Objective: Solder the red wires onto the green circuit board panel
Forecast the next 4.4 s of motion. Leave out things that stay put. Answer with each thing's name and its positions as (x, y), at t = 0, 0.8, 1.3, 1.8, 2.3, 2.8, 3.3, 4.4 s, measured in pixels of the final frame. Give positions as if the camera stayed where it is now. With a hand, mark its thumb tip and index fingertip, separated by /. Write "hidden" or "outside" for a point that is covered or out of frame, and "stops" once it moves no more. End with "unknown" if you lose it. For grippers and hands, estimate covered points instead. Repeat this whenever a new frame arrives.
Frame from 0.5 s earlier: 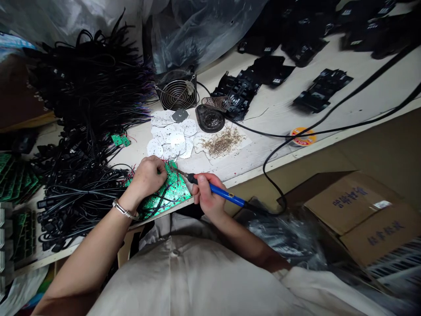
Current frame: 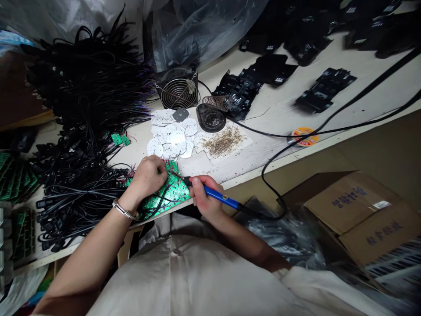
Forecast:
blue soldering iron: (210, 191) (214, 190) (217, 197) (210, 195) (218, 195) (214, 190) stops
right hand: (193, 180)/(189, 182) (202, 177)/(198, 175) (198, 182)/(195, 182) (192, 181)/(187, 184) (200, 180)/(196, 178) (202, 180)/(202, 174) stops

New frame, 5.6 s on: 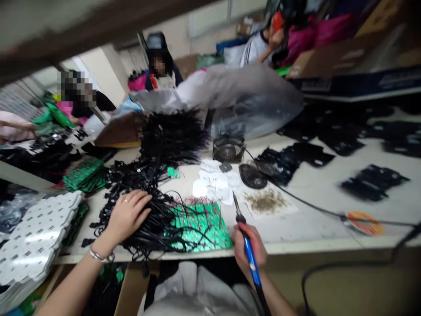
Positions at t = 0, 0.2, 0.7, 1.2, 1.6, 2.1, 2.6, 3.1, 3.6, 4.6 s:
blue soldering iron: (248, 248) (246, 238) (245, 236) (244, 233) (264, 247) (229, 239) (230, 238) (246, 238) (250, 247) (239, 270)
green circuit board panel with red wires: (84, 171) (84, 171) (95, 171) (54, 150) (197, 210) (196, 223) (196, 223) (199, 221) stops
black power cord: hidden hidden hidden hidden hidden hidden (148, 124) (161, 207) (172, 229) (164, 219)
left hand: (148, 208)/(152, 198) (142, 200)/(147, 192) (94, 175)/(87, 170) (46, 161)/(47, 158) (173, 227)/(186, 216) (171, 177)/(169, 168) (148, 137)/(147, 125) (156, 211)/(161, 200) (204, 248)/(207, 248) (174, 224)/(172, 230)

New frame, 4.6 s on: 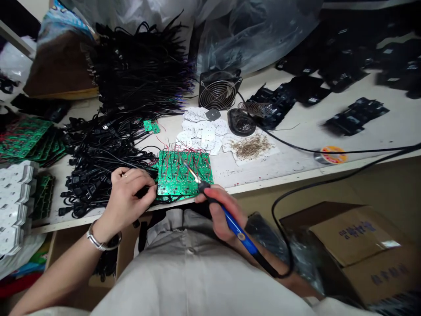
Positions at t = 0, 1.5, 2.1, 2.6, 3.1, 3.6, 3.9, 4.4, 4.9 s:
blue soldering iron: (226, 215) (210, 230) (215, 229) (217, 229) (216, 228) (218, 231) (218, 231) stops
left hand: (154, 183)/(153, 189) (153, 189)/(151, 196) (154, 189)/(151, 196) (153, 189)/(151, 196) (153, 189)/(152, 196) (154, 190)/(155, 194) stops
right hand: (209, 205)/(202, 193) (188, 215)/(187, 208) (194, 212)/(194, 207) (195, 211)/(195, 207) (194, 211)/(194, 207) (197, 214)/(197, 208) (195, 215)/(196, 209) (194, 216)/(192, 210) (191, 216)/(190, 210)

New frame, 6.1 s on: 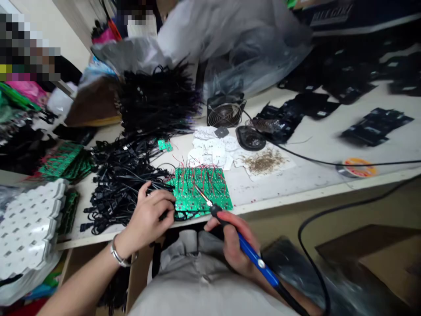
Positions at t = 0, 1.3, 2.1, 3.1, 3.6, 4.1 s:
blue soldering iron: (241, 242) (277, 221) (272, 231) (223, 208) (235, 234) (228, 234)
black power cord: hidden (163, 98) (172, 203) (164, 176) (163, 192) (163, 191)
left hand: (171, 208)/(171, 213) (165, 91)/(163, 97) (188, 200)/(190, 203) (172, 180)/(170, 183) (172, 190)/(170, 196) (171, 191)/(168, 198)
right hand: (225, 224)/(218, 216) (260, 204)/(257, 198) (251, 209)/(244, 203) (204, 197)/(204, 192) (213, 222)/(205, 209) (199, 212)/(197, 209)

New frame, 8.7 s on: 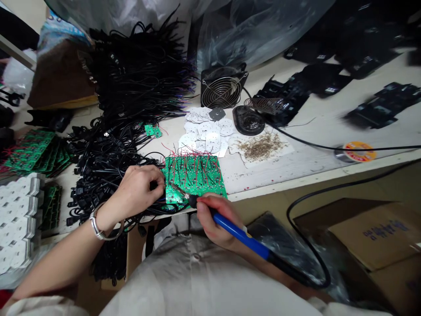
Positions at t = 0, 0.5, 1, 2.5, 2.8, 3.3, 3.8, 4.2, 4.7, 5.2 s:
blue soldering iron: (231, 229) (231, 230) (231, 231) (233, 209) (233, 203) (249, 208) (252, 207) (224, 206) (211, 200) (238, 213)
black power cord: hidden hidden hidden hidden hidden (139, 95) (148, 167) (162, 188) (147, 171) (153, 169)
left hand: (161, 184)/(161, 190) (160, 186)/(161, 191) (160, 186)/(160, 192) (159, 187)/(163, 190) (153, 187)/(160, 188) (150, 92)/(147, 88) (167, 161)/(172, 159) (180, 185)/(185, 184) (156, 165)/(157, 167) (163, 168)/(162, 174)

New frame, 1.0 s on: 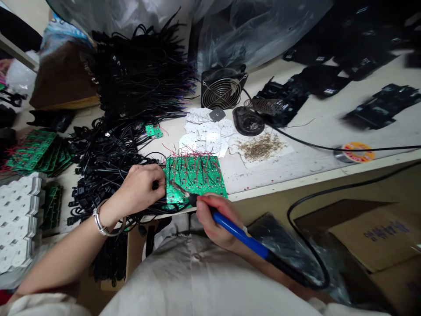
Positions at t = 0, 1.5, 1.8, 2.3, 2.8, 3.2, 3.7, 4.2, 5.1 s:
blue soldering iron: (232, 229) (233, 208) (233, 202) (249, 207) (252, 206) (225, 204) (212, 199) (238, 212) (214, 209)
black power cord: hidden hidden hidden (140, 96) (149, 166) (163, 187) (149, 170) (154, 168) (156, 171)
left hand: (161, 186)/(161, 191) (159, 187)/(163, 189) (154, 186)/(161, 187) (151, 92)/(148, 89) (168, 160)/(173, 159) (181, 184)/(186, 183) (157, 164)/(158, 167) (164, 168)/(162, 173) (162, 169)/(162, 173)
right hand: (197, 201)/(196, 202) (215, 195)/(214, 188) (218, 193)/(215, 185) (236, 194)/(234, 186) (232, 188)/(228, 183) (203, 189)/(200, 184) (193, 183)/(188, 181) (211, 190)/(206, 189) (188, 184)/(185, 187)

